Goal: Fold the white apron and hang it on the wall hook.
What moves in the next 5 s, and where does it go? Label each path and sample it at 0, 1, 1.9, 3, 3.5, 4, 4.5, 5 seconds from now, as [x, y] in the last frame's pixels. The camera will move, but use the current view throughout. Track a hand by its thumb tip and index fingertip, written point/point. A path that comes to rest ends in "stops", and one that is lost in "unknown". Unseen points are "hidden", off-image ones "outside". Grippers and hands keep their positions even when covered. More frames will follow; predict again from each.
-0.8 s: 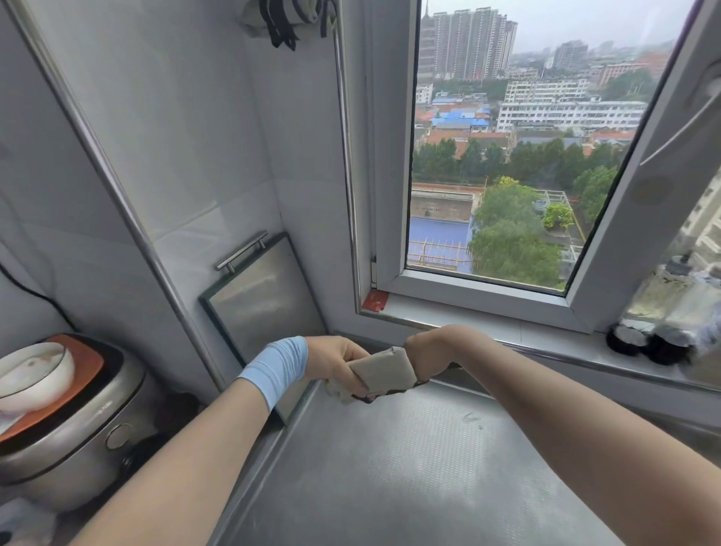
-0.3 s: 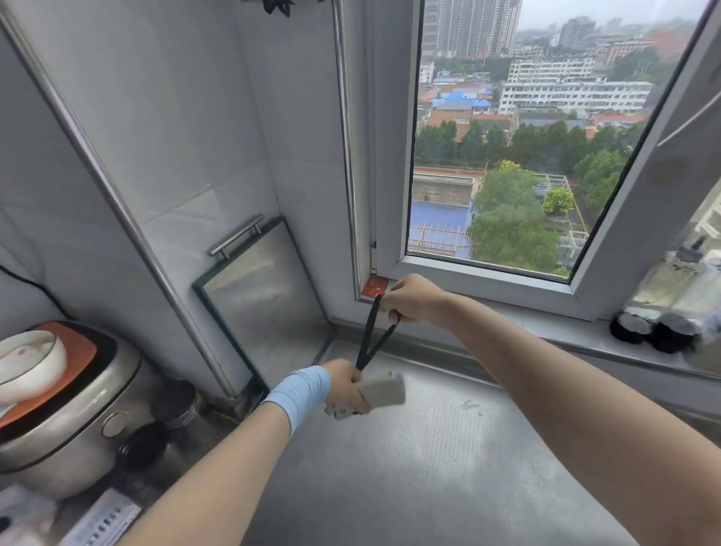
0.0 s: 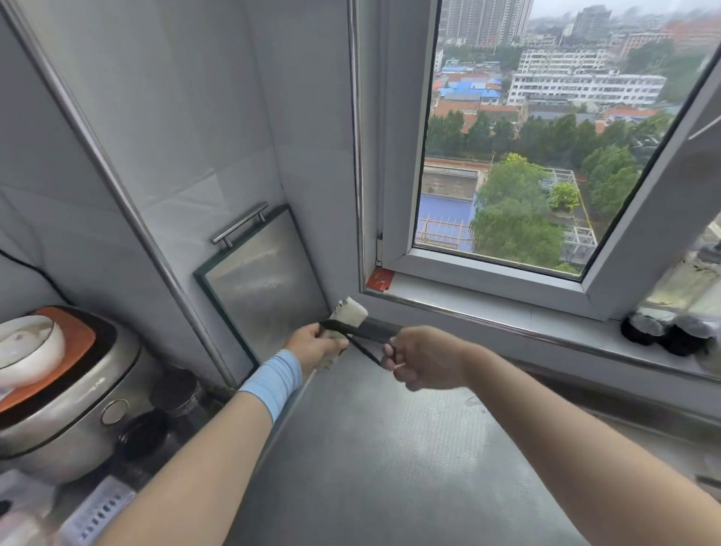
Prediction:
rolled white apron with black strap: [340, 326] [374, 430] [371, 438] [380, 428] [398, 408] [377, 319] [301, 107] outside
left hand: [345, 346]/[340, 338] [358, 425]/[369, 399] [361, 426]/[365, 427] [384, 411]/[380, 407] [395, 366]/[389, 384] [360, 268]/[355, 294] [280, 56]/[292, 44] outside
right hand: [392, 353]/[391, 358] [381, 423]/[377, 432] [394, 433]/[378, 415] [385, 395]/[382, 395] [390, 358]/[390, 363] [367, 269]/[367, 280] [301, 31]/[298, 51] outside

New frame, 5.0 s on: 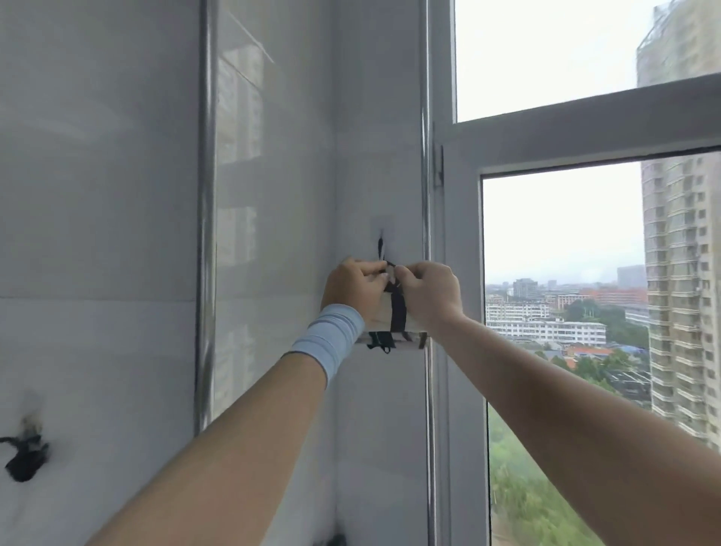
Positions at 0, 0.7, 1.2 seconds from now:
rolled white apron with black strap: [394, 313] [383, 268] [383, 280]
left hand: [386, 275]/[386, 266] [375, 242]/[380, 240] [358, 262]/[364, 273]
right hand: [400, 267]/[395, 285] [388, 241]/[392, 257] [394, 265]/[391, 279]

